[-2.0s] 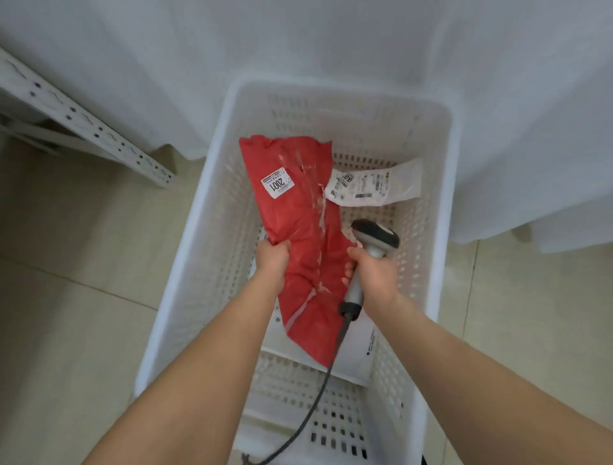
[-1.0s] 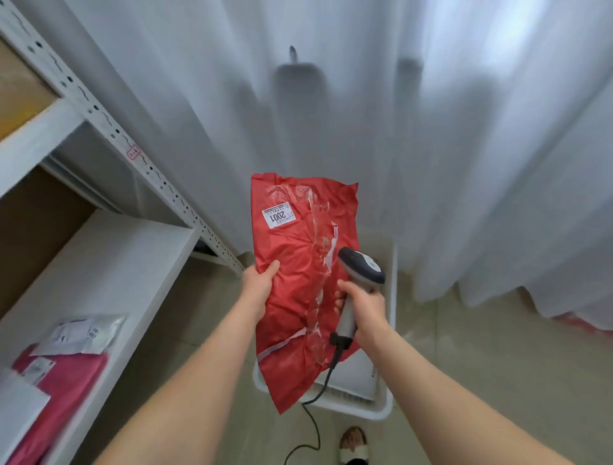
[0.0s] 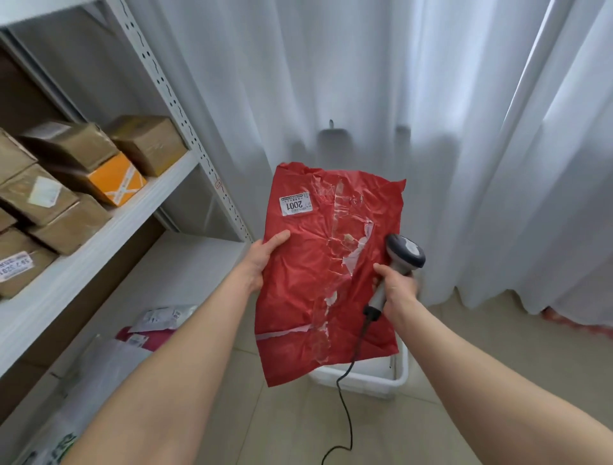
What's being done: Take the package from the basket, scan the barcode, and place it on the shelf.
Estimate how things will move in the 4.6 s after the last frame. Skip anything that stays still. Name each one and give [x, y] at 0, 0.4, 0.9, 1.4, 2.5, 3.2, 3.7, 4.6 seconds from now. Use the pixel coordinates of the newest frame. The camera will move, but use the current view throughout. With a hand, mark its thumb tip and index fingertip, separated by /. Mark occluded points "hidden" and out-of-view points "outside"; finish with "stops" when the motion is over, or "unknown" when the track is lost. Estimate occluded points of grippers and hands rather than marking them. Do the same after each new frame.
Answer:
red plastic mailer bag: [328, 268] [300, 271] [291, 277] [297, 271] [284, 268] [237, 296] [224, 325] [193, 302]
gray corded barcode scanner: [397, 268] [363, 266] [305, 256] [313, 251] [333, 257] [297, 282] [264, 295] [250, 269]
left hand: [293, 234]/[293, 238] [267, 242]/[263, 243] [261, 242]/[262, 243] [260, 236]/[263, 239] [221, 228]/[225, 227] [163, 238]/[180, 259] [176, 324]/[185, 327] [164, 320]/[162, 324]
right hand: [371, 268]/[383, 266] [340, 273]/[350, 267] [288, 267]/[290, 269] [295, 262]/[297, 265] [313, 264]/[316, 260] [276, 290]/[284, 288] [252, 308]/[255, 304] [241, 281]/[244, 275]

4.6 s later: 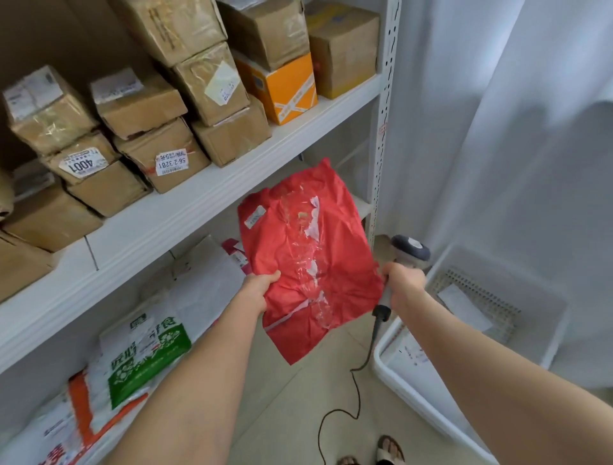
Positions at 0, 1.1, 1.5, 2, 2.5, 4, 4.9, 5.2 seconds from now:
red plastic mailer bag: [308, 257] [274, 242] [274, 231] stops
small white labeled envelope: [465, 307] [465, 307] [465, 307] [465, 307] [465, 307] [466, 310] [468, 324] [466, 306]
gray corded barcode scanner: [402, 267] [331, 246] [342, 241] [421, 265] [507, 324] [486, 334] [487, 338] [506, 332]
left hand: [285, 277]/[278, 275] [251, 237]/[237, 239] [286, 227]/[275, 216] [384, 244]/[383, 236] [471, 301]/[469, 294] [458, 322]/[462, 310] [453, 314]/[455, 316] [458, 301]/[457, 300]
right hand: [384, 275]/[391, 271] [319, 249]/[325, 245] [330, 243]/[335, 239] [403, 263]/[413, 261] [486, 319]/[495, 318] [478, 325]/[478, 330] [479, 331]/[477, 330] [492, 327]/[498, 324]

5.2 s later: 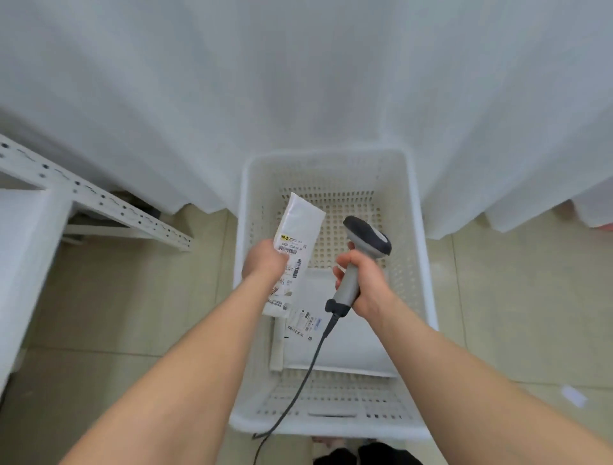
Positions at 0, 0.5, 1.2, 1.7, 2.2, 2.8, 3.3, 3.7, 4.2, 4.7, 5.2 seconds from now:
small white labeled envelope: [294, 254] [223, 190] hidden hidden hidden hidden hidden hidden hidden outside outside
gray corded barcode scanner: [359, 255] [408, 230] hidden hidden hidden hidden hidden hidden hidden outside outside
left hand: [284, 251]/[283, 249] [169, 175]/[187, 170] unknown
right hand: [339, 262]/[344, 250] [326, 251]/[344, 231] unknown

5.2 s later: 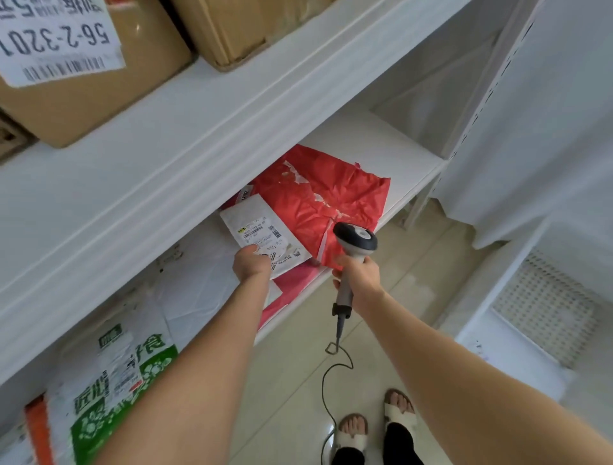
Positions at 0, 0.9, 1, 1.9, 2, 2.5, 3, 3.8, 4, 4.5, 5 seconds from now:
large white bubble mailer: [517, 355] [517, 355] [517, 355] [517, 355] [517, 355] [517, 355] [493, 369] [536, 372] [572, 365] outside outside
gray corded barcode scanner: [352, 257] [446, 277] [480, 295] outside outside [608, 399] [532, 361] [584, 382] outside outside outside
left hand: [257, 260]/[254, 248] [367, 247]/[355, 234] [397, 256]/[382, 236] outside outside [536, 366]/[517, 345] [483, 334]/[459, 324] [540, 363]/[529, 355] [576, 360]/[563, 349] outside outside
right hand: [336, 263]/[340, 260] [421, 272]/[434, 272] [454, 288]/[469, 288] outside outside [594, 383]/[592, 389] [522, 353]/[521, 357] [574, 371]/[567, 370] [607, 390]/[605, 391] outside outside

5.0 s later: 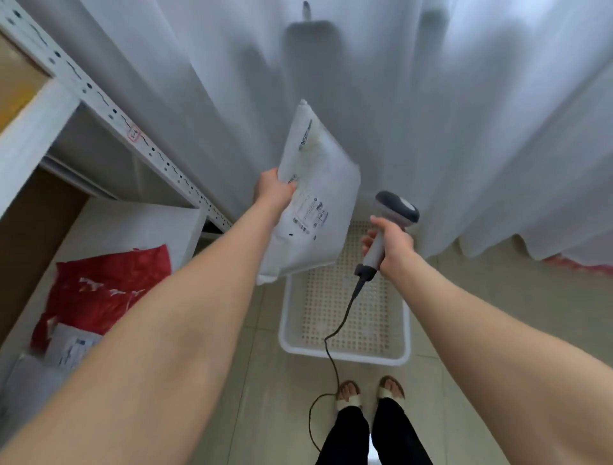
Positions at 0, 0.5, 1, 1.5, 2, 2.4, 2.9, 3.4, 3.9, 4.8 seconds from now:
large white bubble mailer: [311, 199] [299, 210] [264, 360] outside outside [156, 455] [157, 459] [135, 427] [158, 418] [152, 402]
gray corded barcode scanner: [389, 226] [406, 211] [467, 300] [417, 392] [329, 428] [350, 450] [377, 456] [355, 414] outside outside
left hand: [298, 188]/[298, 178] [285, 184]/[271, 175] [227, 288]/[228, 296] [132, 452]/[161, 394] [30, 428]/[24, 373] outside outside/[58, 450] [4, 435]/[41, 390] [101, 436]/[106, 390] [104, 405]/[105, 384]
right hand: [366, 221]/[372, 226] [376, 218]/[390, 213] [397, 316]/[427, 292] [334, 405]/[368, 374] [238, 426]/[272, 410] [249, 447]/[278, 394] [293, 413]/[342, 427] [276, 421]/[318, 373] outside/[162, 454] outside

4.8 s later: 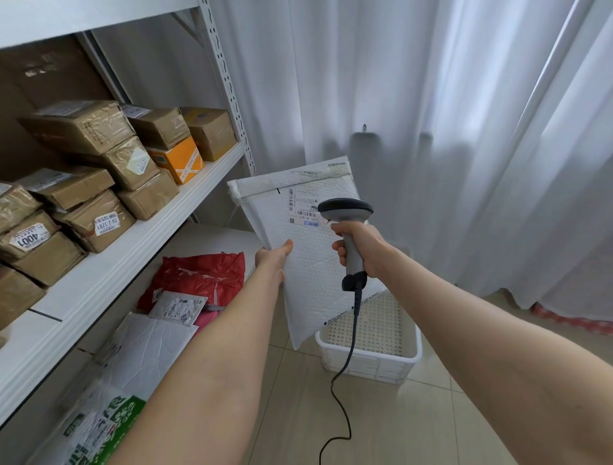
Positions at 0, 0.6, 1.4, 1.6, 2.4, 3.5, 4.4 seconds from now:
large white bubble mailer: [311, 247] [306, 248] [293, 250] [287, 251] [226, 300] [188, 297] [114, 378]
gray corded barcode scanner: [350, 230] [345, 229] [326, 227] [319, 227] [295, 273] [244, 264] [159, 353]
left hand: [295, 242]/[283, 247] [288, 243]/[275, 250] [276, 245]/[262, 254] [270, 245]/[256, 255] [198, 299]/[198, 316] [188, 311]/[176, 318] [75, 403]/[71, 413]
right hand: [333, 232]/[333, 232] [329, 233]/[329, 233] [310, 231]/[310, 231] [304, 233]/[303, 232] [279, 282]/[291, 281] [233, 276]/[242, 271] [144, 369]/[148, 362]

